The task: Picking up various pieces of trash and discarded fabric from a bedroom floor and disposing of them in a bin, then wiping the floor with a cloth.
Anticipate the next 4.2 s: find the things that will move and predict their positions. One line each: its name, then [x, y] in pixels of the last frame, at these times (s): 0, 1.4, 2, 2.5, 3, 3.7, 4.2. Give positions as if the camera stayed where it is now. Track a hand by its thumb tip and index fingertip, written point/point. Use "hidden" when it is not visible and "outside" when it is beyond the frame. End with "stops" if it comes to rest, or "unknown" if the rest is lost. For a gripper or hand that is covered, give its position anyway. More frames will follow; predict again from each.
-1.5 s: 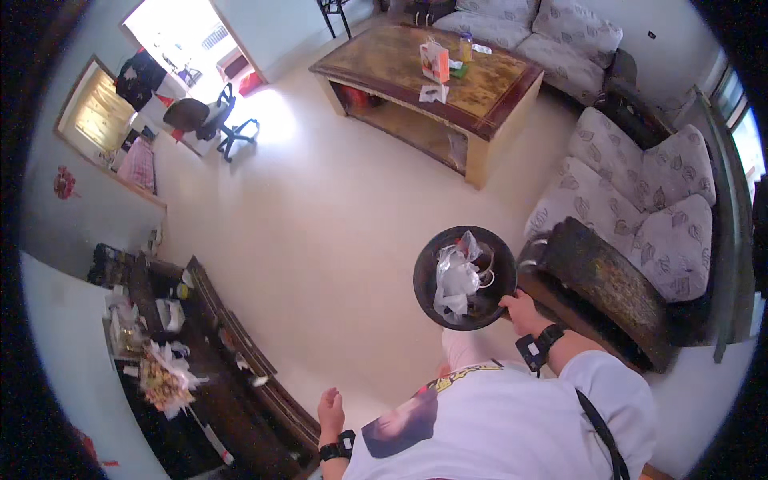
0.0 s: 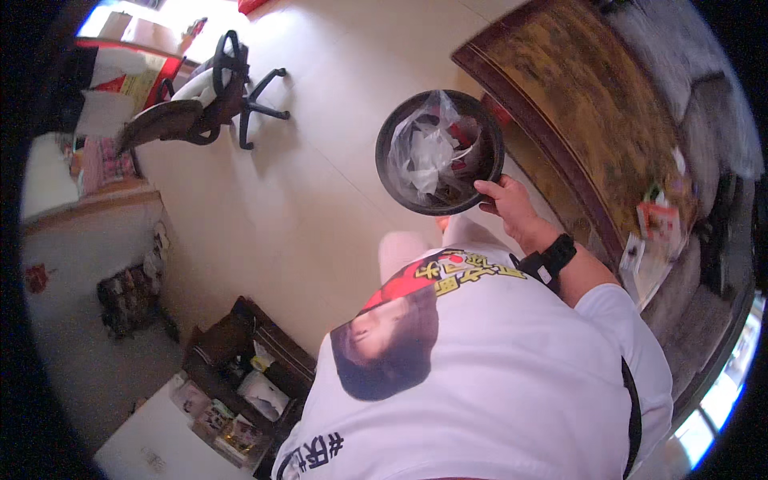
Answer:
dark round trash bin: [439, 152] outside outside outside outside [169, 8] [198, 12]
crumpled white tissue: [428, 154] outside [142, 7] [169, 2] outside outside outside
left hand: [352, 317]/[348, 312] outside [141, 6]/[143, 6] [167, 4]/[167, 4] outside outside outside
right hand: [482, 183]/[482, 181] outside outside outside outside outside outside

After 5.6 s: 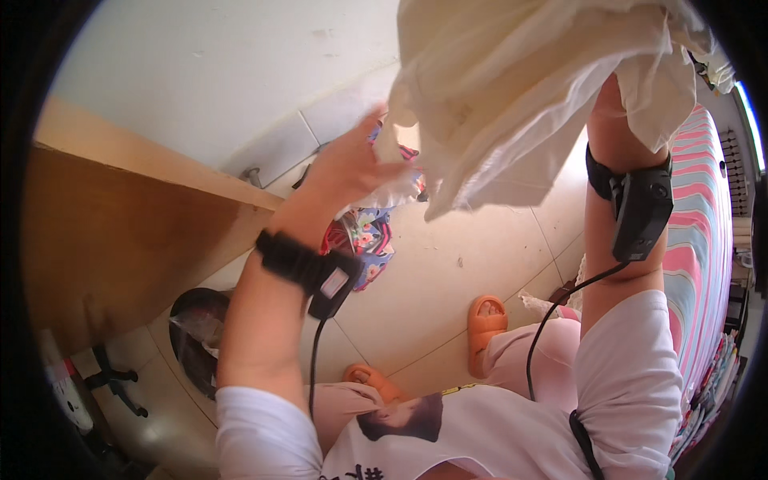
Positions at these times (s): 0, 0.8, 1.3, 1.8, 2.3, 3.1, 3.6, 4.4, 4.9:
crumpled white tissue: [390, 150] [300, 229] [353, 339] [373, 339] [373, 341] [370, 347] [369, 345] [375, 366] [356, 377]
white cloth rag: [528, 96] [535, 149] [592, 224] [497, 175] [575, 196] [577, 198] [483, 236] [533, 327] [453, 219]
left hand: [401, 169]/[374, 113] [283, 159]/[303, 144] [352, 300]/[353, 299] [377, 301]/[379, 298] [378, 301]/[381, 296] [369, 307]/[374, 302] [375, 308]/[378, 305] [374, 329]/[380, 325] [351, 338]/[357, 333]
right hand: [667, 69]/[640, 48] [556, 122]/[543, 107] [592, 216]/[602, 216] [493, 192]/[503, 172] [576, 188]/[579, 180] [586, 200]/[596, 197] [483, 246]/[496, 234] [535, 331]/[547, 325] [432, 239]/[454, 214]

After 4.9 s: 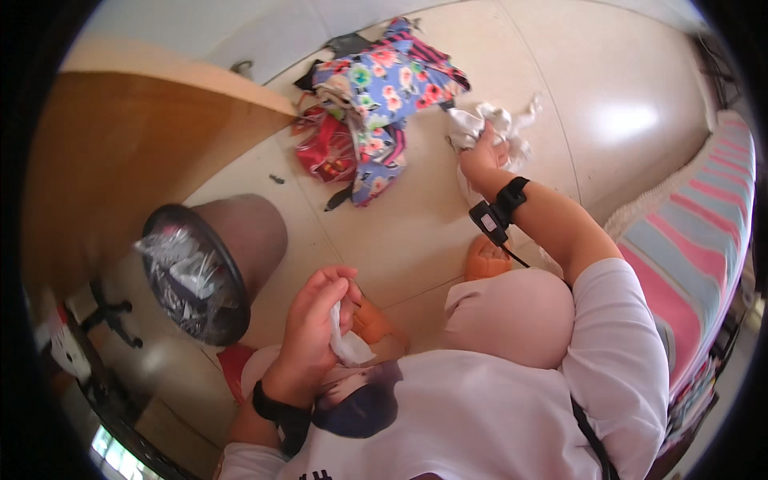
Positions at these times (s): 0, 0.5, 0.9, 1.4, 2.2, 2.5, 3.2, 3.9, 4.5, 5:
crumpled white tissue: [348, 342] [345, 308] [372, 258] [364, 222] [308, 171] [284, 125] [259, 142] [255, 144] [245, 145] [246, 148]
white cloth rag: [492, 130] [565, 147] [567, 141] [450, 23] [415, 27] stops
red striped fabric piece: [325, 148] [325, 148] [325, 148] [325, 148] [304, 125] [278, 58] [260, 63] [279, 71] [280, 76] [283, 82]
left hand: [344, 281]/[353, 273] [350, 248]/[347, 236] [382, 215]/[348, 223] [364, 178]/[328, 190] [292, 132]/[286, 137] [255, 71]/[261, 71] [217, 79]/[231, 75] [259, 76]/[270, 77] [245, 83]/[256, 86] [241, 73]/[244, 76]
right hand: [463, 150]/[493, 124] [576, 149]/[593, 140] [575, 118]/[596, 132] [405, 19]/[443, 4] [391, 47]/[389, 18] [327, 81]/[313, 50] [325, 140]/[320, 121] [299, 58]/[296, 58] [320, 73]/[312, 62] [340, 67]/[333, 73]

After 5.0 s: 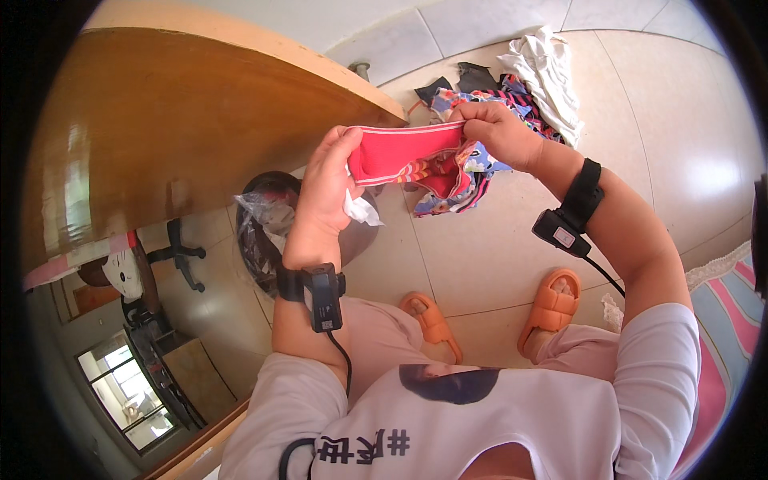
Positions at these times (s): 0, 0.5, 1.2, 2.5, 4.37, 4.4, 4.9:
crumpled white tissue: [361, 209] [365, 210] [377, 219] [372, 225] [361, 226] stops
red striped fabric piece: [408, 156] [418, 170] [423, 163] [426, 163] [436, 172] stops
left hand: [362, 125]/[365, 129] [371, 132]/[377, 135] [398, 152]/[408, 140] [409, 170]/[418, 161] [397, 179]/[405, 175] [397, 179]/[405, 175] [393, 171]/[404, 167]
right hand: [468, 130]/[460, 135] [451, 182]/[434, 184] [454, 197]/[417, 171] [448, 188]/[419, 145] [490, 151]/[506, 143] [489, 151]/[506, 144] [474, 164]/[476, 151]

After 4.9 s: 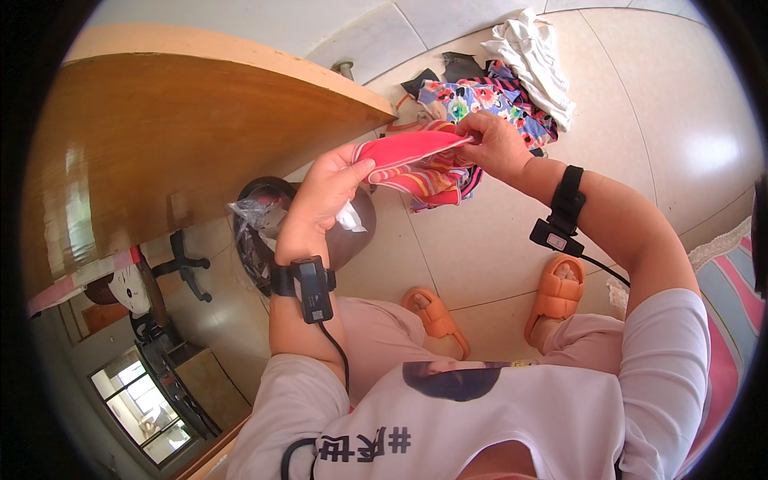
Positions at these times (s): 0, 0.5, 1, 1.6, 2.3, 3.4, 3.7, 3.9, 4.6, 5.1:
crumpled white tissue: [349, 217] [353, 231] [348, 235] [343, 231] [347, 222] [282, 196] [306, 202] [343, 234] [428, 237] [450, 205]
white cloth rag: [532, 64] [532, 64] [532, 64] [532, 64] [532, 64] [532, 64] [532, 64] [532, 64] [519, 48] [601, 52]
red striped fabric piece: [418, 161] [411, 184] [430, 172] [438, 161] [401, 159] [404, 98] [418, 99] [457, 128] [469, 138] [486, 135]
left hand: [376, 161]/[387, 156] [394, 191]/[407, 177] [402, 204]/[406, 187] [391, 182]/[394, 180] [358, 147]/[373, 145] [229, 155]/[241, 162] [256, 144]/[271, 136] [361, 167]/[364, 164] [452, 182]/[424, 192] [454, 163]/[443, 158]
right hand: [463, 148]/[464, 136] [429, 217]/[404, 181] [447, 130]/[437, 142] [467, 102]/[459, 111] [431, 181]/[429, 170] [520, 60]/[516, 54] [530, 47]/[517, 43] [538, 73]/[526, 60] [523, 79]/[537, 66] [629, 46]/[614, 44]

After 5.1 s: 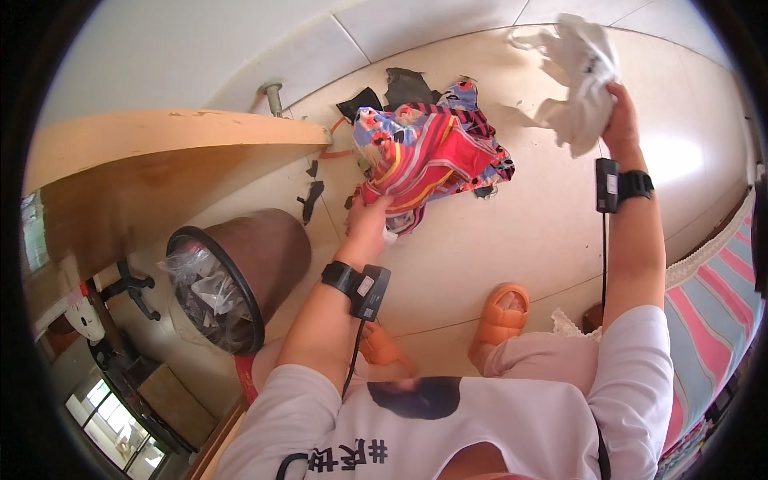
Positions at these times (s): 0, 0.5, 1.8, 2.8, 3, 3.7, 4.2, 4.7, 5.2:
crumpled white tissue: [389, 238] [336, 235] [353, 259] hidden hidden hidden hidden hidden hidden
white cloth rag: [578, 82] [608, 81] [596, 139] [582, 160] [582, 160] [582, 160] hidden hidden hidden
red striped fabric piece: [432, 162] [358, 218] [359, 224] [326, 174] [180, 217] [217, 288] [232, 311] [91, 291] [89, 213]
blue floral fabric bundle: [426, 134] [426, 134] [426, 134] [397, 196] [297, 225] [215, 349] [240, 221] [174, 267] [198, 168]
left hand: [394, 193]/[383, 185] [323, 190]/[310, 193] [344, 203]/[328, 197] [401, 236]/[389, 188] [304, 322]/[266, 216] [193, 357]/[153, 306] [193, 340]/[189, 328] [217, 325]/[217, 319] [208, 324]/[205, 323]
right hand: [612, 79]/[593, 73] [604, 83]/[625, 83] [572, 145]/[603, 118] [392, 205]/[380, 177] [281, 280]/[259, 222] [198, 360]/[166, 323] [164, 258]/[165, 232] [169, 309]/[158, 299] [178, 235]/[152, 224]

